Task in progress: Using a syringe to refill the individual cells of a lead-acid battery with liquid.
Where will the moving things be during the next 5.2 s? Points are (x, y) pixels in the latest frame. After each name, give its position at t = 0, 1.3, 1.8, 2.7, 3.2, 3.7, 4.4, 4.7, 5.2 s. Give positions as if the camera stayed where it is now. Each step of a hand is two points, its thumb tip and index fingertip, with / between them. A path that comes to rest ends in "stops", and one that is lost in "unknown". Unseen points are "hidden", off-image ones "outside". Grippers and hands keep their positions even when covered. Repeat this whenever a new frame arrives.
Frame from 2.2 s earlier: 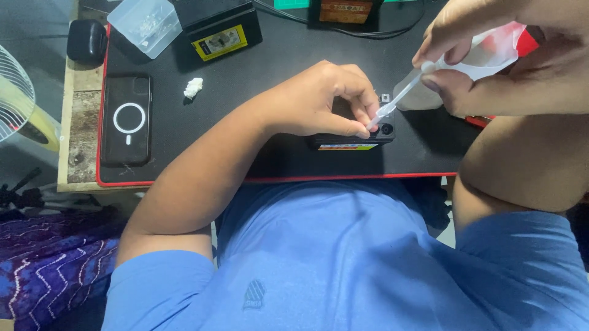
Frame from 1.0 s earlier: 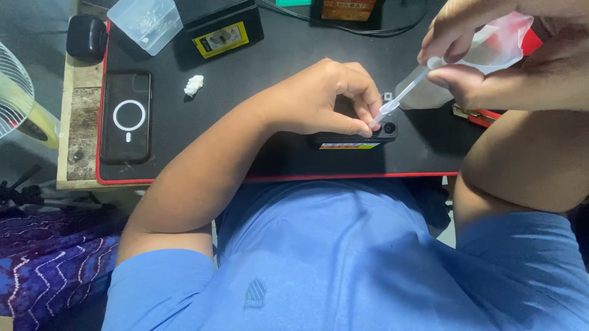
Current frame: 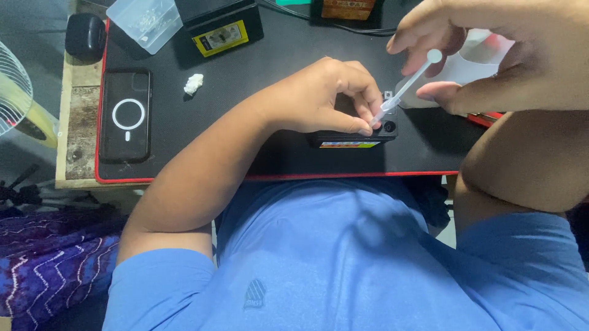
left hand: (368, 133)/(375, 120) (368, 133)/(375, 120) (368, 133)/(375, 120) (368, 131)/(374, 118) (368, 130)/(376, 118) (367, 127)/(373, 118) (348, 108)/(378, 100) (349, 53)/(360, 47) (354, 103)/(359, 87)
right hand: (425, 95)/(395, 46) (427, 85)/(410, 55) (428, 83)/(414, 56) (491, 125)/(513, 77) (380, 110)/(431, 84) (366, 118)/(411, 95) (369, 114)/(407, 104) (366, 115)/(404, 108) (364, 118)/(400, 111)

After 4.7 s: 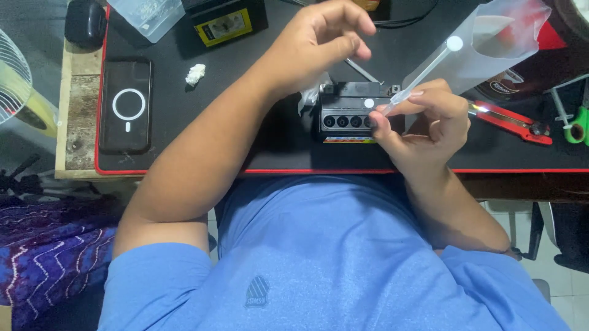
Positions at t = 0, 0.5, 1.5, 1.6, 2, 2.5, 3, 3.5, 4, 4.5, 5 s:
left hand: (357, 45)/(369, 39) (361, 98)/(366, 81) (364, 101)/(370, 86) stops

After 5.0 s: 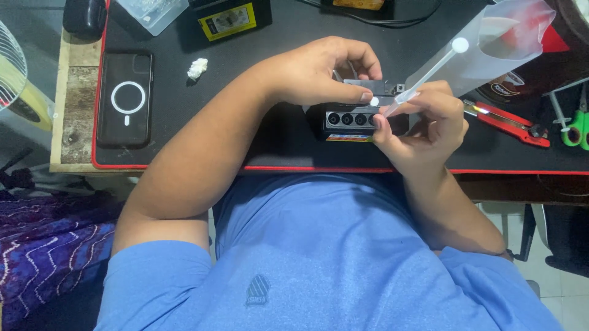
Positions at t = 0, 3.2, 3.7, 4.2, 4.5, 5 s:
thin clear plastic syringe: (419, 85) hidden hidden hidden (444, 102) (408, 103)

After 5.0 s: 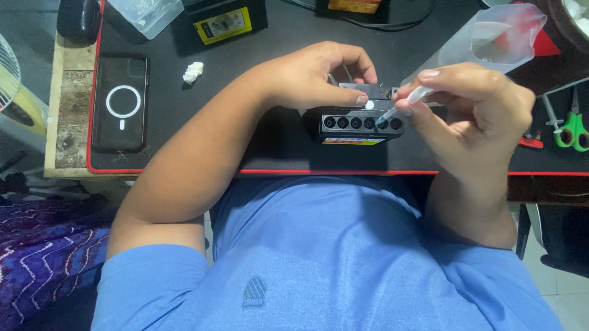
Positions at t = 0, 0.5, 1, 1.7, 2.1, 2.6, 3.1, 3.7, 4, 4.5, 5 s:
thin clear plastic syringe: (403, 105) (390, 110) (392, 106) (392, 106) (395, 106) (406, 99) (415, 93) (423, 86) stops
left hand: (364, 101)/(371, 88) (365, 101)/(373, 86) (377, 127)/(389, 101) (375, 135)/(387, 108) (378, 128)/(384, 112) (377, 128)/(381, 115) stops
right hand: (395, 98)/(426, 80) (380, 106)/(406, 84) (381, 106)/(408, 85) (403, 91)/(409, 100) (403, 84)/(416, 98) (419, 78)/(457, 73) (445, 60)/(501, 49) (465, 50)/(514, 38) (464, 53)/(512, 37) stops

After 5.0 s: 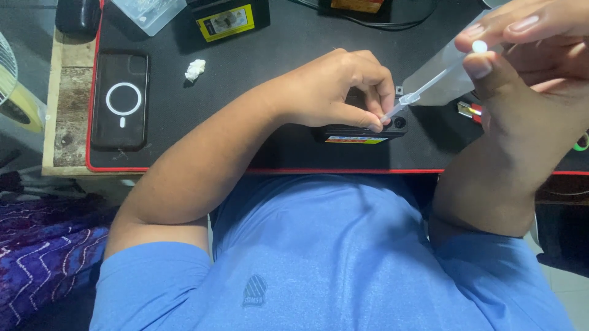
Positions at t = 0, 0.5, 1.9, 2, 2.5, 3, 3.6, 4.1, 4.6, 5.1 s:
left hand: (379, 129)/(383, 117) (377, 128)/(383, 116) (378, 128)/(387, 111) (376, 128)/(389, 109) (366, 111)/(399, 103) (370, 118)/(396, 105) (381, 125)/(395, 106) (381, 124)/(393, 103) (365, 92)/(400, 92) (368, 66)/(403, 73)
right hand: (472, 55)/(515, 40) (476, 74)/(512, 31) (397, 104)/(418, 101) (398, 105)/(418, 100) (397, 104)/(418, 101) (396, 105)/(418, 99) (404, 102)/(441, 80) (394, 120)/(490, 30) (398, 110)/(485, 39) (401, 105)/(483, 42)

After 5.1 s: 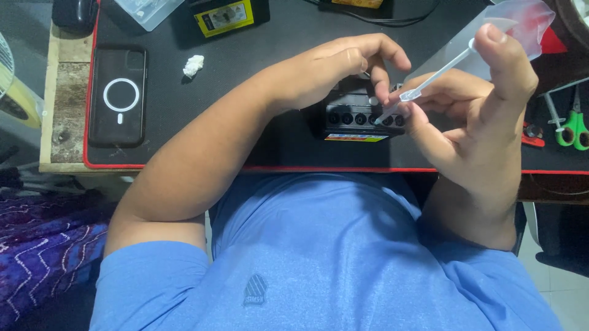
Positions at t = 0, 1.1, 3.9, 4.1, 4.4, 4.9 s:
thin clear plastic syringe: (422, 86) (422, 85) (557, 56) (505, 97) (440, 101) (439, 103)
left hand: (368, 63)/(405, 70) (367, 63)/(404, 71) (355, 50)/(398, 43) stops
right hand: (402, 102)/(487, 39) (391, 104)/(484, 38) (575, 84)/(583, 88) (550, 91)/(530, 96) (450, 99)/(495, 81) (444, 96)/(481, 81)

